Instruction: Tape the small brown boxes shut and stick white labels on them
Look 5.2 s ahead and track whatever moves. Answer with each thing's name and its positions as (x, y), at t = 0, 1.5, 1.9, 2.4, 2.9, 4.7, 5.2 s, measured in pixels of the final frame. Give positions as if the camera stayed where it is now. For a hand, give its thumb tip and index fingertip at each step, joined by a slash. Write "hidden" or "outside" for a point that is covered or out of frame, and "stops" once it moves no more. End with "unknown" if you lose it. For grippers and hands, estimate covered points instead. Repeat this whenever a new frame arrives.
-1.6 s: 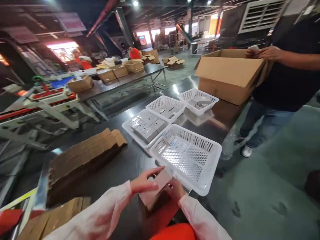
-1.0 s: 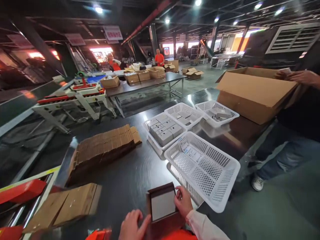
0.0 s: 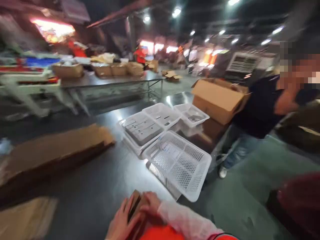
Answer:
small brown cardboard box: (137, 210) (118, 224) outside outside outside outside outside
left hand: (142, 207)/(139, 193) outside outside outside outside outside outside
right hand: (139, 211)/(141, 199) (124, 196)/(126, 198) (109, 211)/(109, 211) (102, 219)/(99, 215) outside/(95, 221) outside/(92, 235) outside/(93, 236)

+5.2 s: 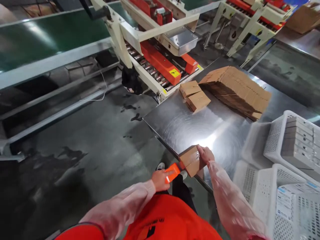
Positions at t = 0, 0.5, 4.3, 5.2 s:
small brown cardboard box: (192, 160) (199, 135) stops
orange tape dispenser: (171, 173) (203, 165) (233, 153) (233, 153)
strip of white labels: (285, 209) (285, 209) (291, 197) (180, 167)
left hand: (165, 186)/(172, 173) (198, 177)/(205, 165) unknown

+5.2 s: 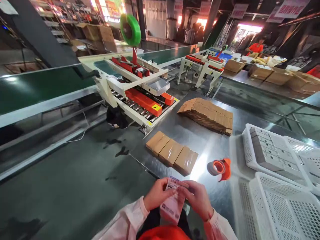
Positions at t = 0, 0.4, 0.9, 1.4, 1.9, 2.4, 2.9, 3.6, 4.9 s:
strip of white labels: (173, 201) (180, 190) (179, 179) (179, 177) (179, 181) (164, 197) (146, 179) (164, 176) (157, 174)
left hand: (178, 190)/(176, 189) (183, 178)/(180, 183) (184, 163)/(182, 170) (181, 163)/(181, 171) (181, 166)/(180, 174) (163, 192)/(160, 201) (146, 152)/(150, 165) (161, 170)/(161, 165) (167, 161)/(165, 163)
right hand: (180, 186)/(179, 181) (185, 175)/(185, 178) (190, 153)/(190, 154) (190, 150)/(190, 151) (190, 151)/(190, 152) (187, 153)/(191, 146) (161, 182)/(156, 182) (165, 182)/(168, 173) (170, 152)/(171, 155)

